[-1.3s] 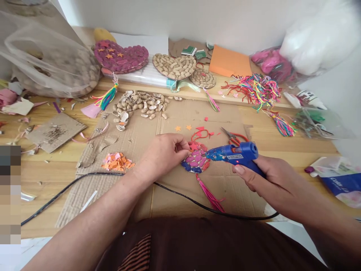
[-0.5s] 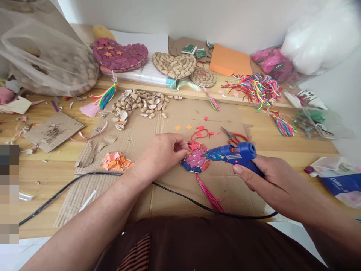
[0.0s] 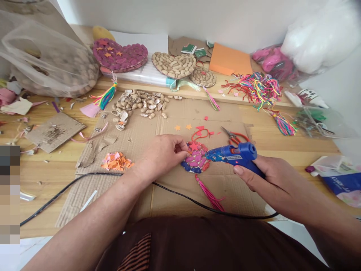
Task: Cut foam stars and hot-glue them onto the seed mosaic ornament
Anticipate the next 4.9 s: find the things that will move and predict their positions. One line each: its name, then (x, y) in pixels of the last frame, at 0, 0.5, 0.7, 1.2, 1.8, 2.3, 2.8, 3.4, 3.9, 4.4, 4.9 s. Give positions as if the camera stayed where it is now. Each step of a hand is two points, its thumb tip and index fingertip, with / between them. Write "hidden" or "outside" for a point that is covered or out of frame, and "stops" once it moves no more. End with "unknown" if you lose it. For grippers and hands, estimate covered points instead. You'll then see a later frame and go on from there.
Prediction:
blue hot glue gun: (238, 154) (239, 158) (238, 158) (239, 157) (240, 157) (238, 157) (237, 158) (251, 140) (229, 131) (224, 136) (224, 136)
left hand: (186, 153)/(187, 155) (185, 154)/(187, 158) (185, 153)/(186, 157) (185, 154)/(186, 157) (185, 154)/(186, 157) (185, 154)/(186, 157) (185, 154)/(187, 157) (187, 155)/(187, 157) (202, 161)/(198, 162) (200, 158)/(198, 160) (200, 158)/(196, 157)
right hand: (236, 169)/(256, 181) (235, 173)/(258, 187) (235, 173)/(257, 186) (234, 171)/(258, 185) (235, 171)/(258, 184) (234, 171)/(258, 184) (233, 171)/(254, 184) (249, 150)/(244, 162) (219, 143)/(219, 138) (218, 147)/(215, 138) (218, 148)/(216, 139)

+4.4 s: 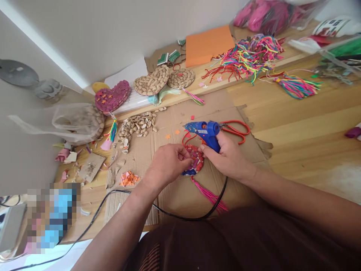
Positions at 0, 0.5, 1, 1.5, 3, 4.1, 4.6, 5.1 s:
left hand: (190, 160)/(189, 162) (190, 160)/(187, 160) (187, 159)/(188, 160) (183, 165)/(193, 160) (185, 165)/(194, 160) (185, 165)/(194, 158) stops

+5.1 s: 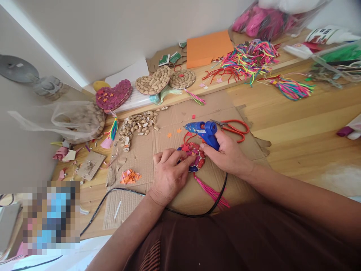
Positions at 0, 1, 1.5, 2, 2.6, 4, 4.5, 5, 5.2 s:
blue hot glue gun: (205, 132) (216, 122) (248, 127) (214, 161) (208, 163) stops
left hand: (190, 162)/(197, 157) (185, 171)/(182, 160) (188, 169)/(188, 166) (184, 167)/(180, 157) stops
right hand: (202, 144)/(202, 138) (208, 136)/(210, 134) (233, 153)/(231, 152) (213, 175)/(226, 180) (207, 179)/(219, 182) (208, 175)/(223, 180) (207, 175)/(226, 182) (206, 175)/(228, 184) (208, 174)/(230, 184)

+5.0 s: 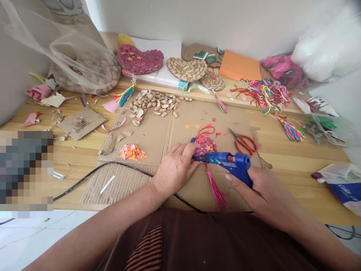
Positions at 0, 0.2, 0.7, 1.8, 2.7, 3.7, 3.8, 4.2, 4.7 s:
blue hot glue gun: (231, 162) (232, 163) (232, 163) (262, 130) (318, 123) (257, 133) (253, 135) (245, 135) (243, 136)
orange foam star: (187, 126) (187, 126) (187, 126) (187, 126) (188, 127) (191, 130) (196, 135) (200, 151) (202, 150)
left hand: (198, 161)/(199, 149) (198, 161)/(199, 149) (198, 161)/(198, 149) (181, 131)/(181, 131) (189, 126)/(186, 125) (194, 129)/(190, 126) (198, 137)/(195, 133) (201, 151)/(202, 152) (204, 149)/(203, 150)
right hand: (227, 175)/(247, 189) (229, 175)/(249, 189) (229, 176)/(248, 188) (253, 129)/(246, 130) (300, 123)/(283, 134) (237, 138)/(231, 138) (233, 139)/(226, 141) (227, 142)/(222, 143) (225, 141)/(221, 143)

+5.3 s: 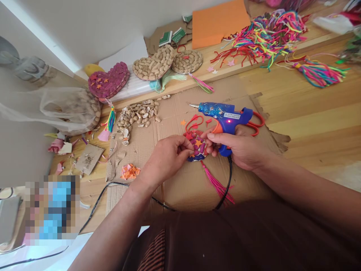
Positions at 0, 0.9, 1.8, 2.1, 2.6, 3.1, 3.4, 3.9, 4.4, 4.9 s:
blue hot glue gun: (226, 119) (225, 119) (224, 120) (223, 119) (223, 119) (223, 119) (227, 118) (249, 107) (245, 110) (243, 110)
left hand: (189, 152)/(192, 152) (191, 151)/(192, 151) (190, 165)/(195, 154) (189, 165)/(196, 155) (190, 165)/(193, 151) (190, 164)/(194, 153) (190, 165)/(194, 153) (163, 130)/(168, 127) (182, 123)/(181, 122) (178, 119)/(176, 121)
right hand: (206, 135)/(205, 137) (205, 135)/(203, 138) (205, 135)/(203, 137) (205, 136)/(204, 137) (205, 136)/(203, 138) (205, 135)/(203, 138) (207, 134)/(203, 137) (225, 122)/(216, 122) (221, 124)/(215, 125) (220, 124)/(214, 125)

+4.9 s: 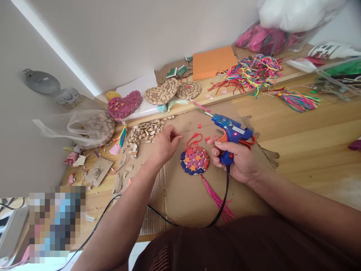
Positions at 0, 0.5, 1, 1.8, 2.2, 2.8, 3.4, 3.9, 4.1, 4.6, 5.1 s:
orange foam star: (182, 136) (204, 167) (207, 167) (204, 165) stops
left hand: (181, 136)/(179, 138) (202, 167)/(204, 167) (204, 165)/(209, 166) (187, 163)/(189, 162) (195, 171)/(197, 170) (203, 167)/(204, 165) (206, 162)/(209, 166) (198, 159)/(200, 160) (200, 162)/(204, 163) (194, 156)/(197, 157) (192, 158)/(195, 157)

